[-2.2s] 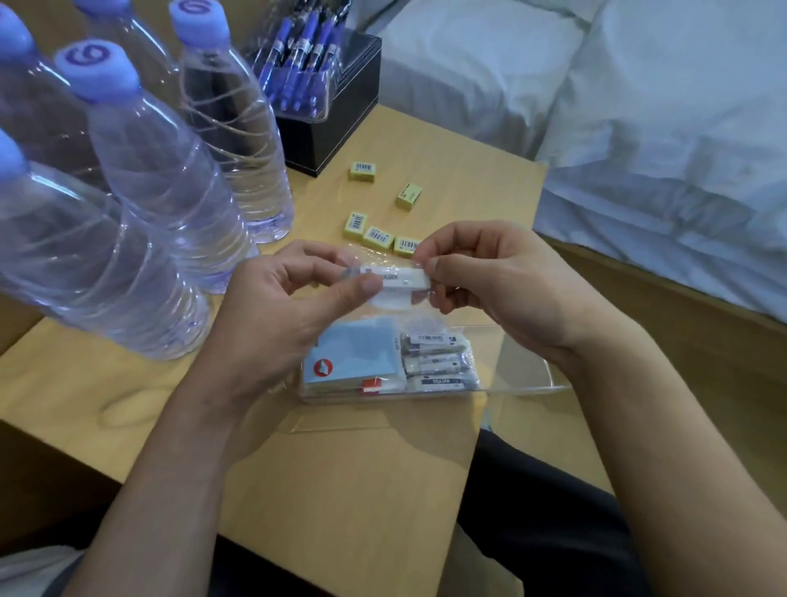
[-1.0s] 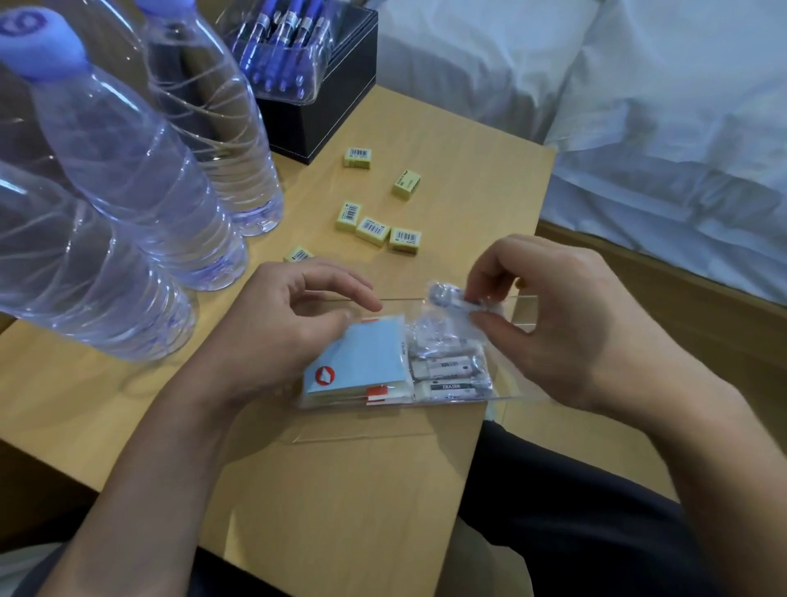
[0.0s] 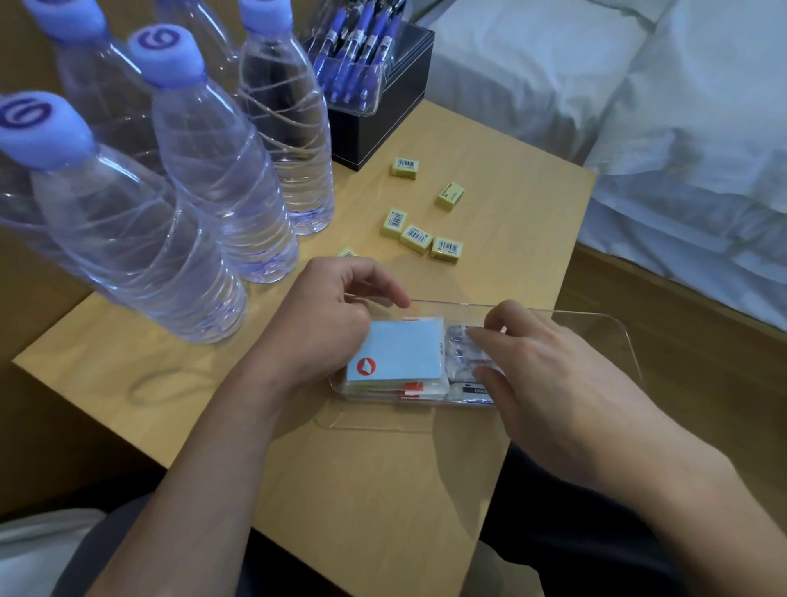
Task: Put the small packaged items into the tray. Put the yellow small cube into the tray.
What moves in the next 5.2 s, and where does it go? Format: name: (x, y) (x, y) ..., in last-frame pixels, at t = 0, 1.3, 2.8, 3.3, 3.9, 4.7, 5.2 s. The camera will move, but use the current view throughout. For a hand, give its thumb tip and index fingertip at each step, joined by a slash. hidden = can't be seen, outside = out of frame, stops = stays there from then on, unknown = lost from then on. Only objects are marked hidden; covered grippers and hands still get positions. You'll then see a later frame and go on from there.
clear tray with blue sticky notes: (473, 359) (456, 353) (437, 347) (436, 344) stops
white eraser in clear wrapper: (465, 338) (448, 320) stops
small yellow cube with barcode: (446, 249) (446, 245) (514, 329) (498, 326) (497, 319) stops
small yellow cube with barcode: (417, 238) (417, 238) (417, 238) (417, 238) (413, 237) (517, 292) (500, 345)
left hand: (345, 314)/(404, 306) (330, 308)/(375, 296) (311, 299)/(356, 290) (307, 300)/(353, 288) (317, 302)/(359, 289) stops
right hand: (472, 360)/(467, 355) (461, 233)/(460, 253) (527, 338)/(511, 327) (495, 332)/(476, 306) (428, 233)/(425, 230) (509, 309)/(502, 284) (501, 350)/(489, 332)

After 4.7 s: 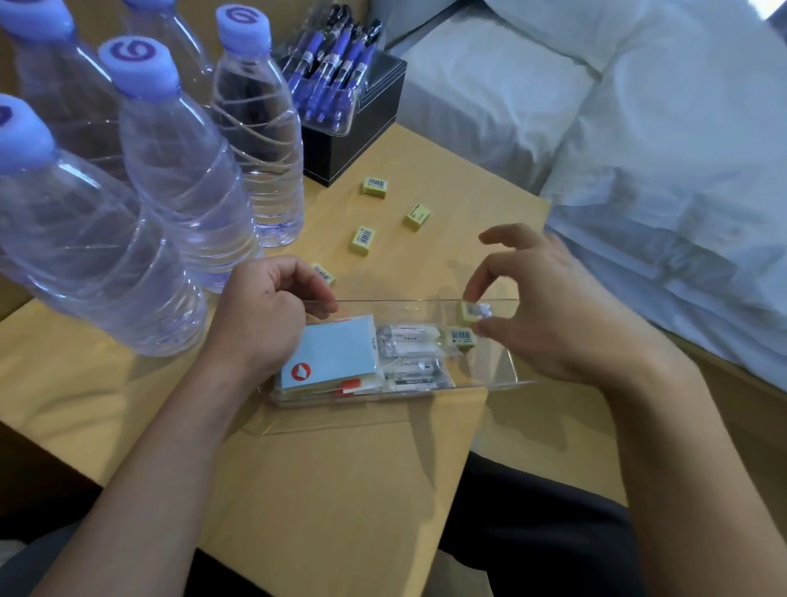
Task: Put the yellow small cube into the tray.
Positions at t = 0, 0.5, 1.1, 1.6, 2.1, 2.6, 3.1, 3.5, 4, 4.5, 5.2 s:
small yellow cube with barcode: (476, 311) (460, 361) (463, 351) stops
small yellow cube with barcode: (363, 239) (363, 239) (363, 239) (375, 250) (432, 240) (470, 349) (459, 372) (470, 371) stops
small yellow cube with barcode: (321, 273) (321, 273) (321, 273) (321, 273) (321, 273) (321, 273) (321, 273) (321, 273) (362, 254) (409, 231) (499, 334)
left hand: (278, 319)/(327, 300) (281, 315)/(327, 299) (283, 315)/(329, 300) (283, 316)/(326, 302) (281, 318)/(326, 302) (280, 319)/(327, 302) (280, 315)/(325, 302) (282, 311)/(325, 301) (301, 305)/(329, 305) (293, 312)/(326, 304) (284, 318)/(324, 304)
right hand: (469, 327)/(463, 304) (461, 366)/(451, 348) (395, 239)/(390, 219) (388, 248)/(360, 235) (417, 245)/(426, 233) (468, 353)/(468, 345) (469, 377)/(464, 357) (479, 323)/(478, 334) (311, 264)/(316, 250) (409, 236)/(416, 237) (493, 329)/(486, 316)

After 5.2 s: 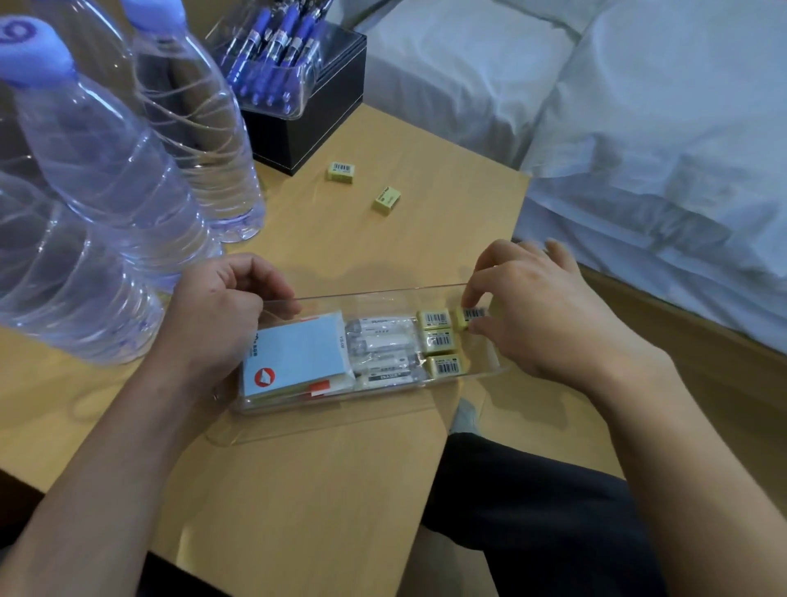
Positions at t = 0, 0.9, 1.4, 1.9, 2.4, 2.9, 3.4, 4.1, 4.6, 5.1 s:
clear tray with blue sticky notes: (369, 350) (365, 346) (361, 348) (364, 345) (365, 344) (363, 346) (365, 341) (357, 338) (364, 340) (367, 340)
small yellow cube with barcode: (472, 316) (458, 304) stops
small yellow cube with barcode: (386, 199) (386, 199) (391, 198) (454, 245) (473, 318) stops
small yellow cube with barcode: (341, 172) (341, 172) (341, 172) (341, 172) (341, 172) (341, 172) (341, 172) (346, 179) (380, 209) (471, 305)
right hand: (467, 312)/(460, 299) (396, 214)/(374, 180) (388, 204)/(384, 181) (454, 271)/(427, 225) (464, 336)/(458, 312) (462, 331)/(460, 304) (405, 235)/(404, 227) (356, 192)/(333, 172) (386, 212)/(371, 183) (476, 318)/(461, 297)

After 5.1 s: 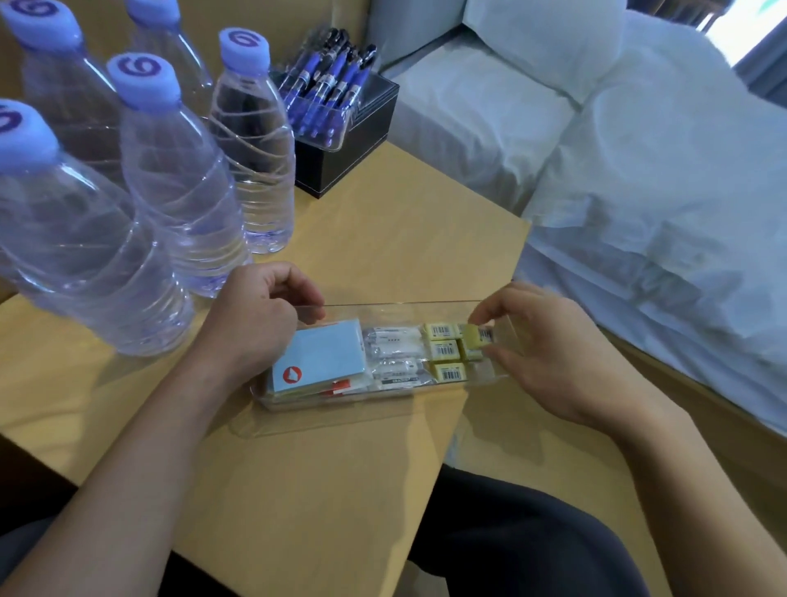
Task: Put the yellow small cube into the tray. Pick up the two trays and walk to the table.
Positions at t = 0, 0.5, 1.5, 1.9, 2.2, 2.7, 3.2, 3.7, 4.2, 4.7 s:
clear tray with blue sticky notes: (379, 357) (380, 358) (379, 357) (379, 356) (379, 356) (378, 357) (384, 359) (384, 361) (365, 315) (363, 310)
white eraser in clear wrapper: (393, 336) (393, 336) (393, 336) (393, 336) (393, 336) (393, 336) (396, 338) (392, 343) (368, 301) (358, 280)
small yellow cube with barcode: (440, 331) (440, 331) (440, 331) (440, 331) (440, 331) (440, 331) (441, 334) (433, 332) (400, 275) (379, 248)
small yellow cube with barcode: (444, 351) (444, 351) (444, 351) (444, 351) (444, 351) (444, 351) (452, 353) (448, 350) (419, 286) (398, 255)
small yellow cube with barcode: (449, 372) (449, 372) (449, 372) (449, 372) (449, 372) (449, 372) (458, 375) (460, 374) (432, 301) (415, 259)
small yellow cube with barcode: (464, 332) (464, 332) (464, 332) (464, 332) (464, 332) (464, 332) (469, 331) (462, 325) (422, 261) (392, 229)
small yellow cube with barcode: (472, 352) (472, 352) (472, 352) hidden hidden hidden (476, 349) (469, 340) (435, 273) (408, 237)
small yellow cube with barcode: (478, 335) (481, 366) hidden hidden hidden (477, 373) (484, 373) (462, 325) (441, 279) (421, 236)
left hand: (266, 323)/(313, 307) (268, 315)/(312, 305) (268, 311)/(310, 303) (268, 312)/(313, 303) (270, 312)/(312, 302) (268, 315)/(312, 303) (295, 314)/(314, 290) (360, 425)/(300, 327) (373, 388)/(290, 308) (337, 264)/(332, 274)
right hand: (481, 347)/(471, 326) (486, 367)/(468, 352) (441, 373)/(434, 347) (440, 352)/(441, 341) (426, 350)/(437, 341) (443, 341)/(468, 314) (492, 331)/(505, 313) (493, 321)/(501, 318) (458, 249)/(453, 255) (372, 52)/(367, 104)

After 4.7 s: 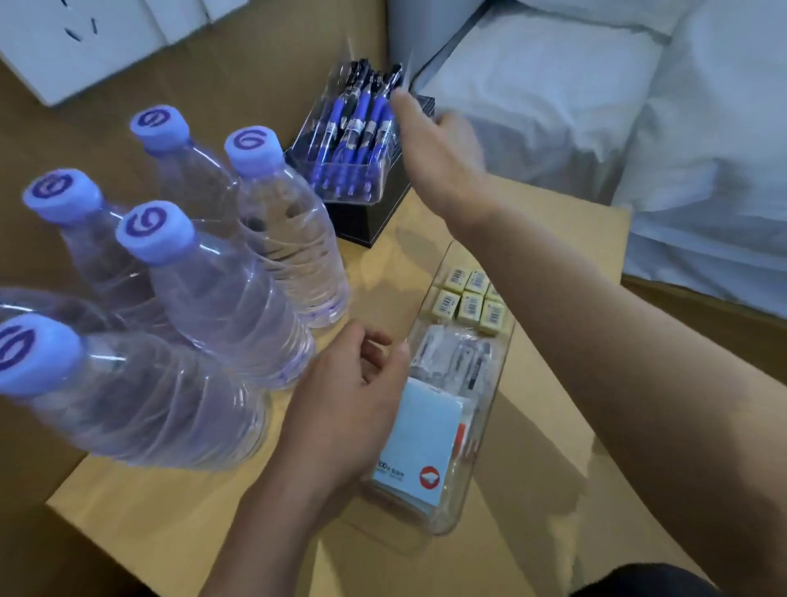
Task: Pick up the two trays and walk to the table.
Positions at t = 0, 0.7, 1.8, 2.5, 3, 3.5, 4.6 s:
clear tray of blue pens: (354, 133) (408, 114) hidden hidden hidden hidden hidden
small yellow cube with barcode: (492, 316) (492, 296) hidden hidden hidden hidden hidden
small yellow cube with barcode: (494, 293) (496, 275) hidden hidden hidden hidden hidden
left hand: (401, 339)/(397, 349) (412, 340)/(417, 371) unknown
right hand: (396, 86)/(402, 142) (453, 145)/(440, 163) unknown

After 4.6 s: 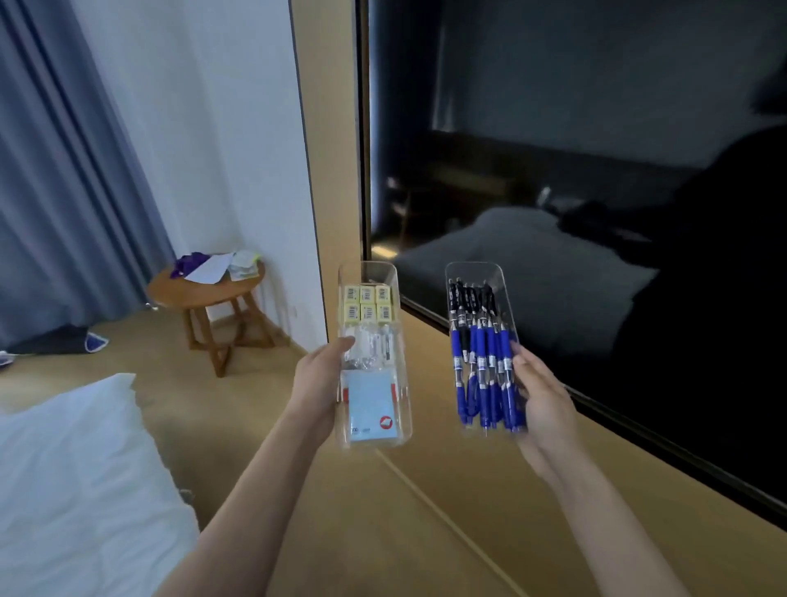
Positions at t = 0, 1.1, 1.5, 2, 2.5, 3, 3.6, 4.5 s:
clear tray with blue sticky notes: (371, 354) (226, 221) (146, 184) (66, 174) outside outside outside outside
clear tray of blue pens: (483, 350) (273, 205) (201, 173) (121, 162) (42, 157) outside outside outside
small yellow cube with barcode: (352, 313) (207, 209) (128, 170) hidden hidden hidden outside outside
small yellow cube with barcode: (368, 313) (214, 206) (135, 168) hidden hidden hidden outside outside
small yellow cube with barcode: (384, 314) (221, 204) (144, 166) hidden hidden hidden outside outside
small yellow cube with barcode: (352, 294) (204, 205) (125, 166) (43, 156) outside outside outside outside
small yellow cube with barcode: (368, 294) (211, 202) (132, 164) (52, 155) outside outside outside outside
small yellow cube with barcode: (382, 294) (218, 200) (141, 162) (60, 154) outside outside outside outside
left hand: (353, 341)/(360, 348) (213, 208)/(217, 215) (132, 172)/(138, 179) (46, 160)/(51, 171) outside outside outside outside
right hand: (517, 361)/(505, 341) (284, 198)/(276, 197) (210, 166)/(204, 168) (132, 154)/(124, 158) (52, 149)/(43, 151) outside outside outside

